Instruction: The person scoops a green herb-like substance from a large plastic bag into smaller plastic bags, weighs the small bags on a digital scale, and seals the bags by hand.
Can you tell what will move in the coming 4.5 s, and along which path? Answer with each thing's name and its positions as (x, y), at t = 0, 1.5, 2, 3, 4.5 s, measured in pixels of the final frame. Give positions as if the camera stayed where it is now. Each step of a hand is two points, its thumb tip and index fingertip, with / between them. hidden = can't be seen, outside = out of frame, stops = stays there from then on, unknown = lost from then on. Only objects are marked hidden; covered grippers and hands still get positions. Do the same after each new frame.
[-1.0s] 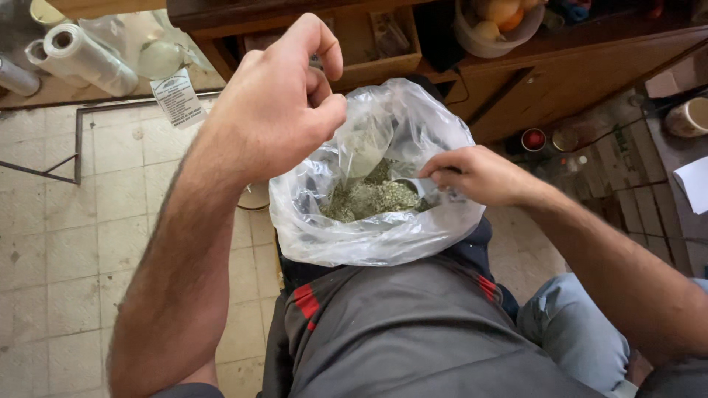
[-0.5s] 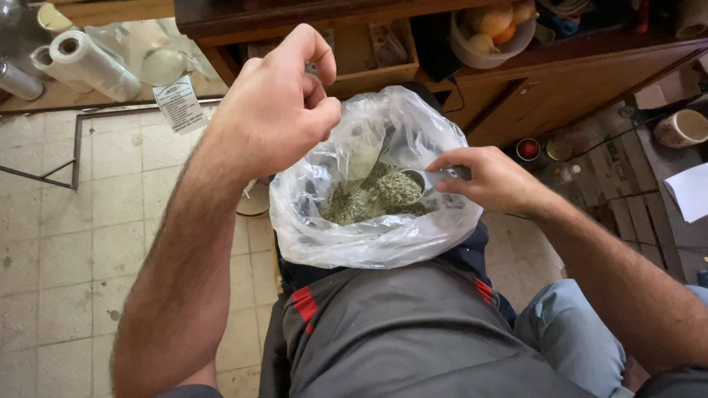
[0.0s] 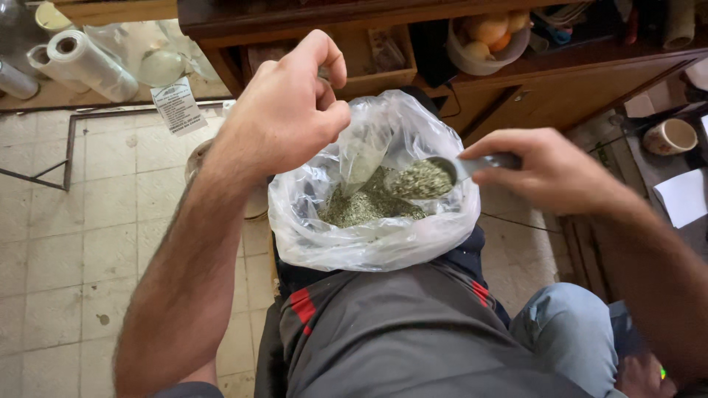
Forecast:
gray plastic scoop: (448, 172) (436, 127) (425, 135) (400, 182) (433, 177)
small clear plastic bag: (356, 155) (379, 170) (386, 171) (342, 149) (351, 146)
left hand: (328, 113)/(333, 92) (379, 126)/(390, 110) (383, 132)/(398, 116) (297, 107)/(306, 94) (318, 106)/(321, 88)
right hand: (474, 182)/(461, 159) (458, 119)/(447, 107) (477, 118)/(474, 129) (423, 188)/(418, 183) (454, 183)/(442, 164)

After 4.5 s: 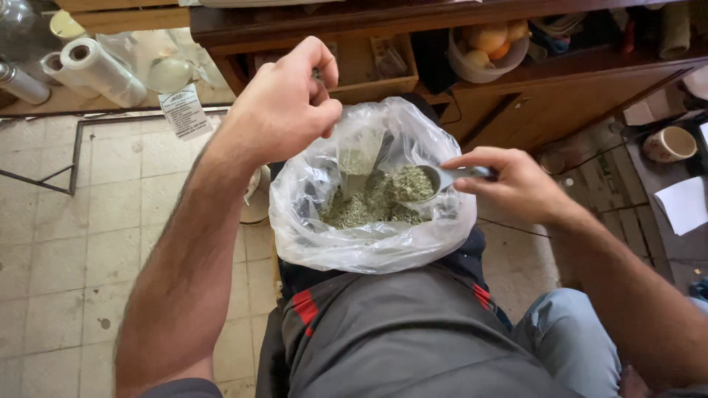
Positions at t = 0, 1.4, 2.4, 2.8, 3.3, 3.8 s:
gray plastic scoop: (435, 179) (431, 134) (477, 128) (402, 201) (410, 216) (410, 216)
small clear plastic bag: (355, 148) (377, 175) (377, 167) (358, 151) (367, 169) (382, 143)
left hand: (324, 109)/(327, 92) (377, 136)/(387, 120) (359, 135)/(369, 120) (332, 129)/(338, 111) (373, 113)/(371, 93) (420, 179)/(412, 158)
right hand: (456, 186)/(443, 167) (451, 134)/(437, 113) (517, 131)/(494, 101) (420, 205)/(413, 191) (366, 156)/(365, 147) (390, 112)/(392, 109)

